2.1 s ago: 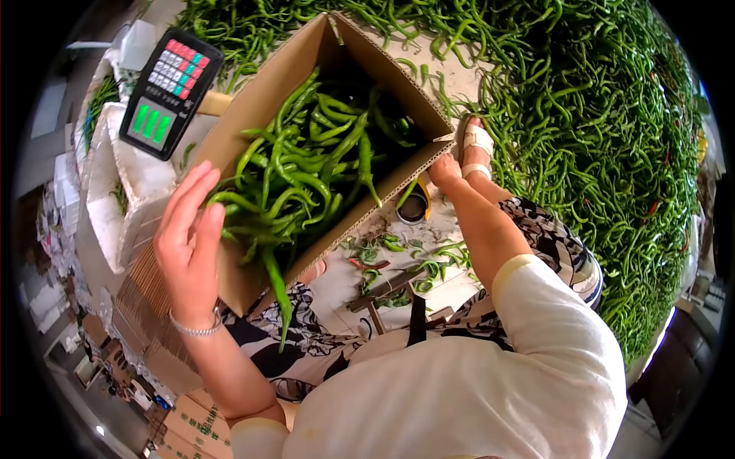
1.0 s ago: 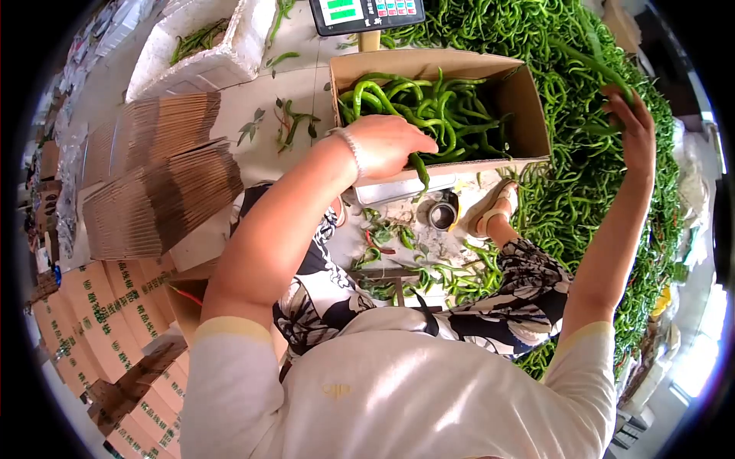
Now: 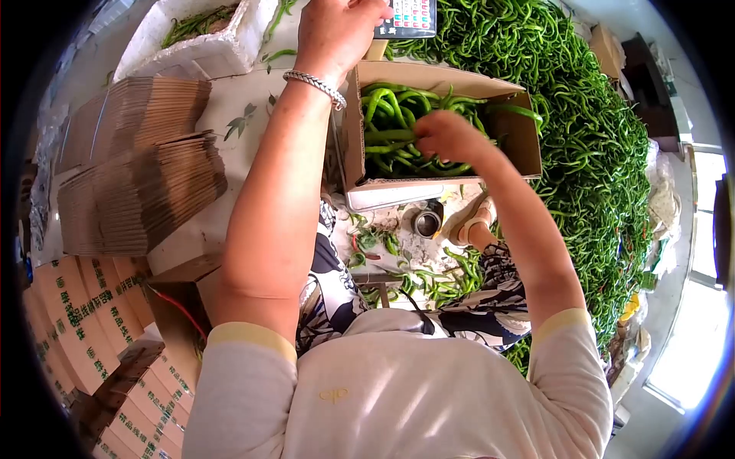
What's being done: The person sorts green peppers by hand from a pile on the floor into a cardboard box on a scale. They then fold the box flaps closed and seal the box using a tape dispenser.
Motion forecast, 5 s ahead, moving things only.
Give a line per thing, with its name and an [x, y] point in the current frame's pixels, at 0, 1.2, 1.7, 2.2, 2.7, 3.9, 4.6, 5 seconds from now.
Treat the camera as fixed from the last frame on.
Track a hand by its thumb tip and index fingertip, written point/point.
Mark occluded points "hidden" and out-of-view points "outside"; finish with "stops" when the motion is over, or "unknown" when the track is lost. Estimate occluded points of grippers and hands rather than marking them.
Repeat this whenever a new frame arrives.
long curved green pepper: [514, 110] [516, 85] [511, 62] [446, 105] [446, 105] hidden hidden hidden
bunch of curly green peppers: hidden hidden hidden hidden hidden [493, 313] [475, 289] [502, 279]
left hand: outside/[383, 2] [453, 101]/[461, 90] [431, 78]/[434, 79] [397, 63]/[386, 42] [449, 102]/[460, 77] [553, 297]/[557, 291] [551, 292]/[552, 287] [547, 288]/[551, 286]
right hand: [422, 147]/[419, 146] [557, 156]/[540, 153] [533, 128]/[535, 103] [600, 82]/[603, 81] [597, 195]/[601, 183] [489, 314]/[493, 313] [475, 299]/[477, 295] [496, 290]/[501, 289]

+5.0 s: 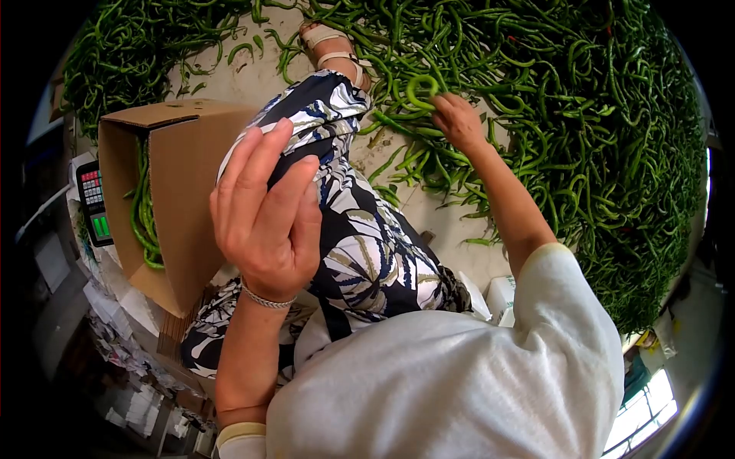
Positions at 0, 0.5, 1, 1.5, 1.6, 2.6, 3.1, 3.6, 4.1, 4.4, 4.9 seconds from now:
bunch of curly green peppers: [423, 96] [407, 118] [436, 94] [478, 89] [473, 86] [490, 90] [482, 94] [512, 74] [505, 20] [173, 29] [163, 141]
long wavy light green pepper: hidden hidden hidden hidden hidden hidden hidden hidden [495, 149] [114, 365] [126, 286]
left hand: [302, 182]/[309, 159] [302, 183]/[308, 160] [297, 186]/[301, 161] [319, 183]/[322, 158] [318, 178]/[319, 153] [323, 171]/[326, 148] [326, 173]/[328, 149] [308, 179]/[312, 155] [304, 360]/[249, 319] [134, 406]/[110, 380] [133, 302]/[133, 293]
right hand: [433, 115]/[436, 106] [419, 123]/[415, 117] [436, 117]/[443, 108] [496, 99]/[495, 92] [493, 95]/[491, 91] [512, 105]/[513, 88] [498, 111]/[504, 96] [514, 106]/[520, 86] [538, 163]/[591, 122] unknown

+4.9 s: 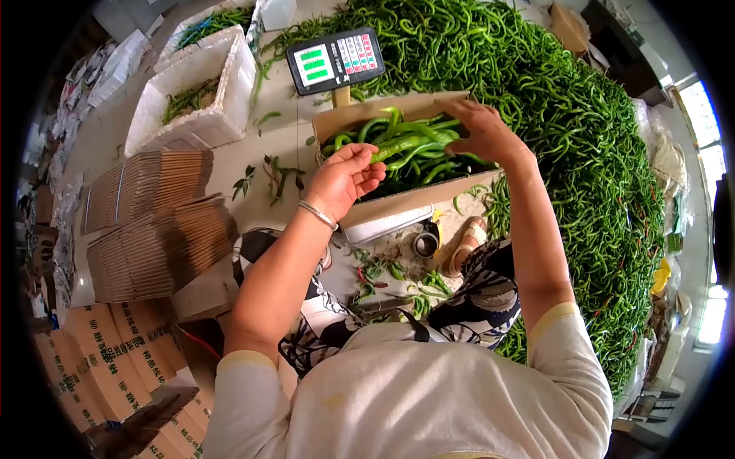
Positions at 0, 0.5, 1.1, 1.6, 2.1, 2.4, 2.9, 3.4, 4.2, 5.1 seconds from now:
long wavy light green pepper: [396, 147] [366, 134] [315, 111] [178, 35] hidden hidden hidden hidden hidden hidden
left hand: [365, 151]/[373, 151] [289, 112]/[307, 117] [227, 122]/[246, 125] [143, 51]/[139, 57] [412, 145]/[413, 119] [395, 174]/[416, 140] [565, 291]/[586, 279] [565, 293]/[566, 286] stops
right hand: [452, 144]/[442, 100] [519, 112]/[515, 108] [521, 115]/[517, 111] [525, 114]/[521, 109] [565, 134]/[559, 126] [621, 296]/[619, 288] [510, 358]/[510, 365] [504, 340]/[514, 356] [507, 339]/[518, 350] [511, 339]/[517, 345]

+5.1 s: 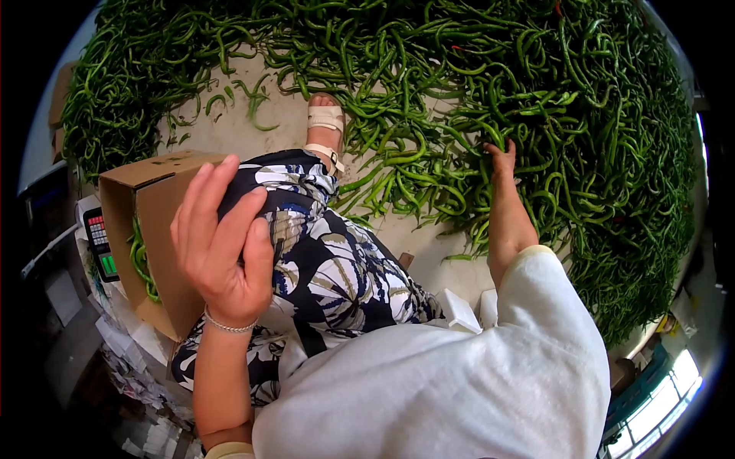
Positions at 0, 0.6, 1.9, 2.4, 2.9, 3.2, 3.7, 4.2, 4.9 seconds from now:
bunch of long green peppers: [496, 135] [507, 164] [69, 308] [102, 321] [109, 305] [115, 256] [86, 272] [82, 276] [102, 175]
short green pepper: hidden hidden hidden hidden [92, 308] [101, 340] [101, 349] stops
left hand: [256, 219]/[257, 191] [230, 237]/[229, 211] [120, 360]/[110, 353] [89, 348]/[75, 332] [91, 310]/[88, 300] [96, 348]/[97, 342] [102, 363]/[101, 357] [110, 369]/[110, 364] [110, 365]/[109, 358]
right hand: [485, 143]/[504, 135] [514, 165]/[513, 156] [69, 354]/[35, 253] [104, 311]/[90, 284] [111, 309]/[102, 291] [101, 260]/[106, 242] [69, 267]/[74, 266] [66, 267]/[74, 275] [67, 168]/[79, 165]

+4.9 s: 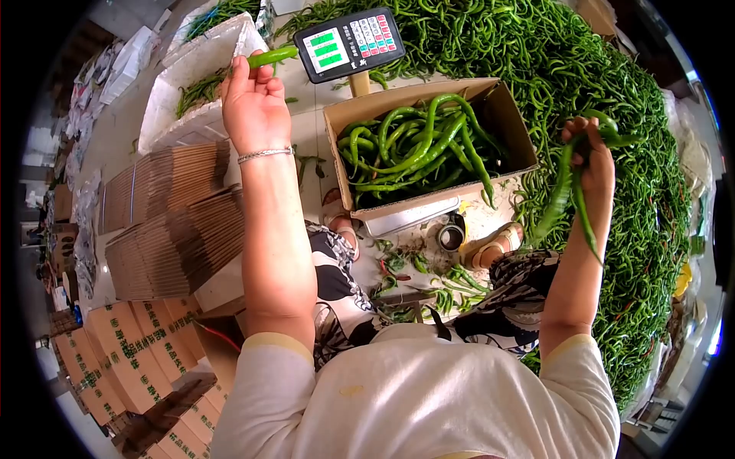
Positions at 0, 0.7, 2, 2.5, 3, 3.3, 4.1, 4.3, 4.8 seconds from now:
bunch of long green peppers: [578, 161] [608, 216] hidden hidden hidden hidden hidden hidden hidden
short green pepper: [271, 56] [284, 56] [283, 76] hidden hidden hidden hidden hidden hidden
handful of long green peppers: hidden [428, 141] [428, 141] [438, 137] [417, 113] [444, 114] [444, 127] [444, 127] hidden
thick green pepper with bent tip: hidden hidden hidden hidden hidden hidden hidden [460, 163] [459, 146]
left hand: [235, 62]/[244, 58] [249, 59]/[258, 59] [247, 71]/[251, 71] [444, 132]/[431, 111] [406, 154]/[410, 120] [424, 158]/[434, 119] [458, 179]/[473, 162] [452, 169]/[464, 156] [442, 146]/[454, 134]
right hand: [592, 121]/[577, 119] [634, 205]/[630, 199] [537, 105]/[530, 98] [578, 99]/[568, 90] [605, 129]/[595, 119] [580, 138]/[569, 131] [585, 137]/[575, 130] [564, 125]/[558, 117] [512, 148]/[510, 146]

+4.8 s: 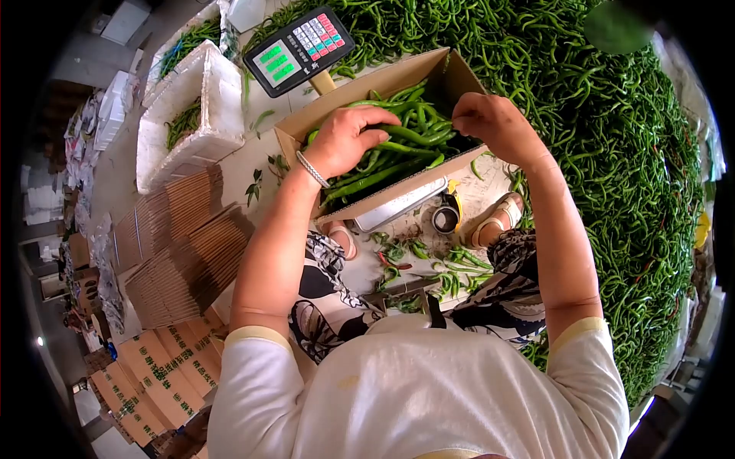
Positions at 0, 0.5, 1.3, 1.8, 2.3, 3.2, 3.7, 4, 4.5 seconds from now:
thick green pepper with bent tip: [404, 133] [405, 120] [394, 116] [403, 133] [414, 140] [404, 106] [432, 140] hidden hidden
left hand: [384, 138]/[395, 122] [379, 119]/[396, 110] [382, 118]/[395, 106] [397, 131]/[418, 129] [411, 135]/[429, 144] [400, 115]/[411, 115] [400, 169]/[403, 140] [367, 130]/[366, 111] [385, 160]/[389, 108]
right hand: [462, 121]/[461, 119] [447, 112]/[435, 116] [448, 91]/[454, 101] [460, 82]/[450, 102] [466, 84]/[457, 106] [484, 74]/[471, 92] [487, 81]/[480, 92] [493, 80]/[486, 90] [504, 85]/[505, 85]

